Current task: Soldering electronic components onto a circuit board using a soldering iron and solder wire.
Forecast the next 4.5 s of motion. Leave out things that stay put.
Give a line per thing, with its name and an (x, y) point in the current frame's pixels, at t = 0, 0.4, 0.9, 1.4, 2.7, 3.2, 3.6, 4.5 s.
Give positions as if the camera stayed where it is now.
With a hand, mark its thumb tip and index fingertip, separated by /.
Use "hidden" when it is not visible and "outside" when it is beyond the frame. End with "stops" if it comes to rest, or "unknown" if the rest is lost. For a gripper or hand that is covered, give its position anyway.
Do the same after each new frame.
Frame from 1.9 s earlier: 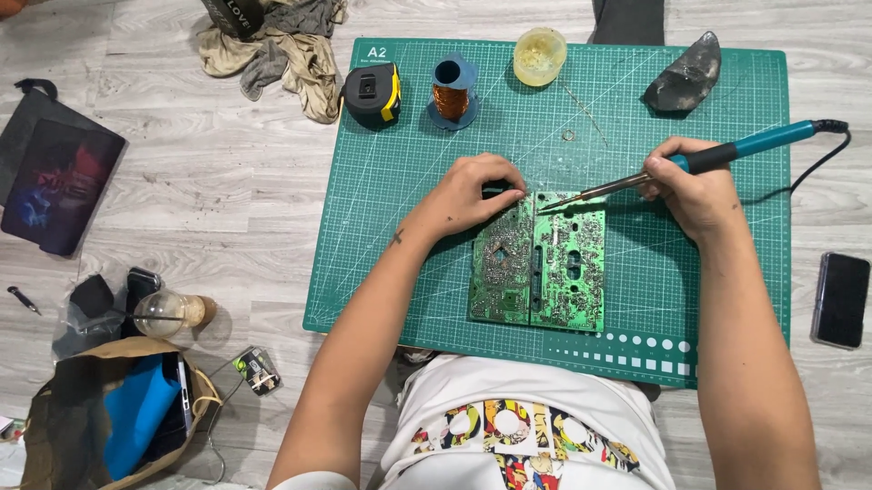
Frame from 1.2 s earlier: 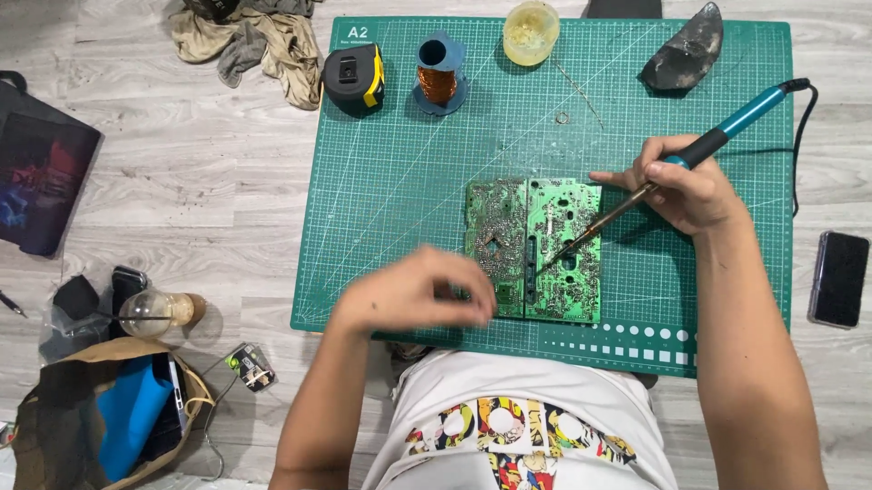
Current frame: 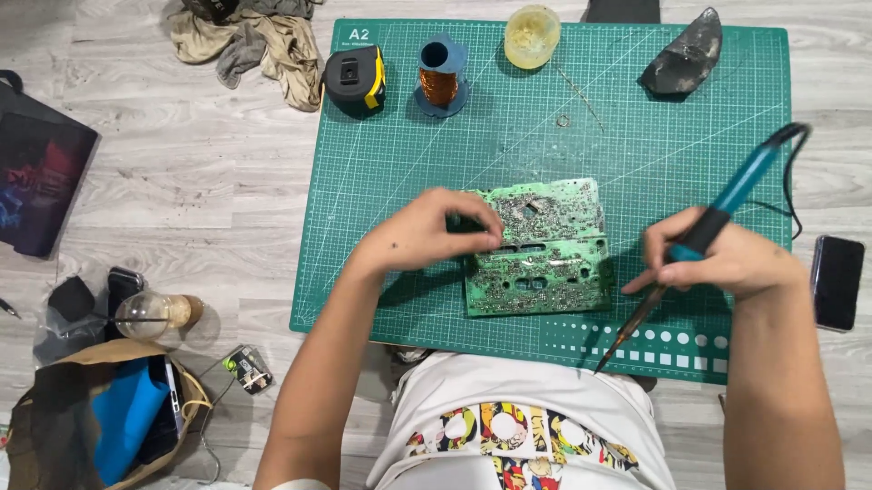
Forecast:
green circuit board: (535, 248) (546, 248) (540, 247) (523, 224) (549, 228) stops
teal soldering iron: (688, 249) (698, 155) (710, 179) (670, 247) (726, 155) (725, 152) (724, 155) (717, 158)
short piece of solder wire: hidden hidden hidden hidden (538, 191) (561, 198) (559, 197) (550, 189)
left hand: (492, 250)/(499, 241) (487, 252)/(490, 247) (476, 343)/(483, 337) (481, 250)/(485, 243) (531, 194)/(528, 187) (551, 204)/(550, 200) (548, 202)/(546, 200) (541, 189)/(536, 189)
right hand: (662, 280)/(663, 278) (677, 154)/(669, 158) (697, 188)/(690, 197) (659, 275)/(651, 272) (690, 148)/(697, 159) (686, 145)/(696, 156) (686, 147)/(695, 159) (679, 152)/(687, 161)

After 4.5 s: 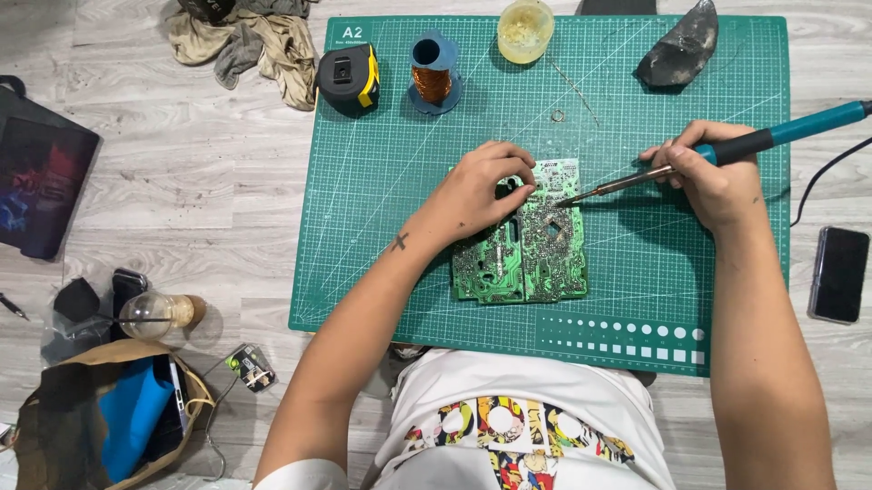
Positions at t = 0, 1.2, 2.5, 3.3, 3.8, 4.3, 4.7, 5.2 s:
teal soldering iron: (706, 155) (696, 153) (697, 154) (694, 151) (691, 152) (689, 153) (696, 151) (685, 155)

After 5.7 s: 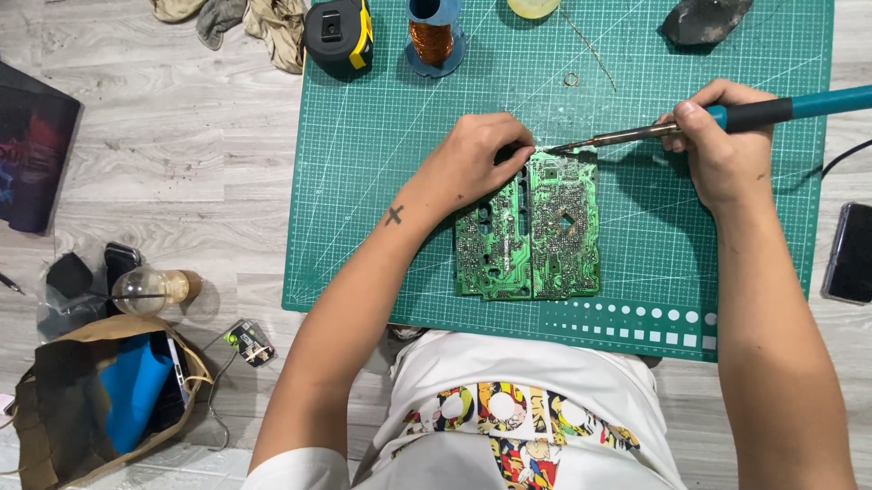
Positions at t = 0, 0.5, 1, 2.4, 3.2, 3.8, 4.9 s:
teal soldering iron: (711, 121) (724, 119) (716, 123) (715, 120) (705, 87) (713, 104) (715, 108)
right hand: (680, 108)/(687, 114) (700, 103)/(709, 108) (684, 110)/(691, 119) (679, 109)/(685, 118) (668, 81)/(668, 90) (681, 96)/(685, 104) (681, 98)/(685, 106)

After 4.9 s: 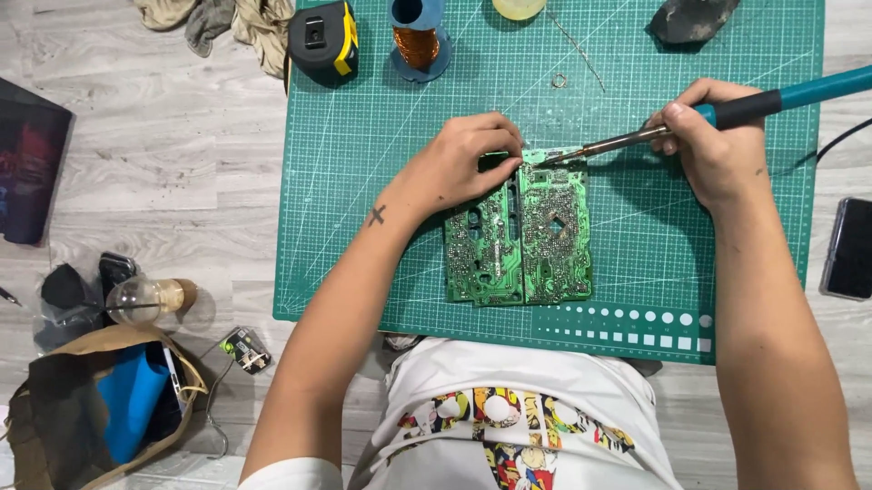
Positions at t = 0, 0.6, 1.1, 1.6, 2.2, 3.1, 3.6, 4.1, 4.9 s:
teal soldering iron: (703, 118) (707, 120) (706, 119) (715, 116) (724, 108) (716, 117) (706, 122) (701, 126) (723, 111)
right hand: (668, 108)/(672, 117) (672, 111)/(676, 117) (672, 109)/(679, 115) (678, 108)/(684, 113) (691, 93)/(702, 103) (680, 106)/(687, 115) (665, 114)/(668, 121) (659, 119)/(661, 124) (688, 104)/(697, 107)

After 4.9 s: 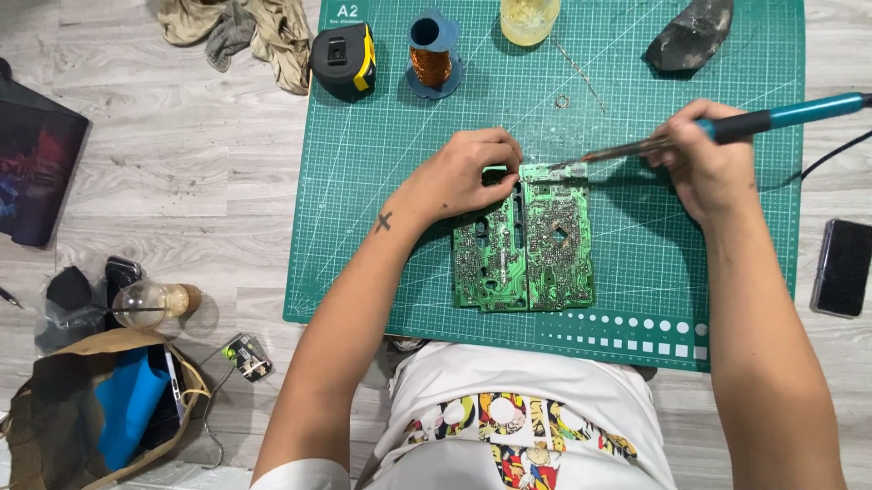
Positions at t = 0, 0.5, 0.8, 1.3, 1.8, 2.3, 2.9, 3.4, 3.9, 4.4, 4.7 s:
teal soldering iron: (703, 132) (664, 103) (626, 107) stops
short piece of solder wire: (520, 176) (528, 144) (530, 151) (544, 162) (543, 168) (542, 166) (545, 174) (548, 172) (542, 166) (546, 157) (546, 158)
left hand: (511, 177)/(507, 174) (518, 147)/(524, 143) (519, 153)/(525, 149) (527, 165)/(532, 161) (534, 170)/(539, 161) (533, 163)/(541, 157) (541, 174)/(547, 169) (543, 172)/(541, 171) (538, 166)/(533, 161) stops
right hand: (672, 126)/(680, 129) (673, 108)/(649, 116) (619, 155)/(624, 173) (555, 166)/(555, 161) (551, 167)/(550, 160) (552, 165)/(549, 163) (551, 171)/(552, 170) (556, 174)/(546, 152) (553, 166)/(552, 160) (556, 159)/(557, 154) (559, 154)/(557, 148)

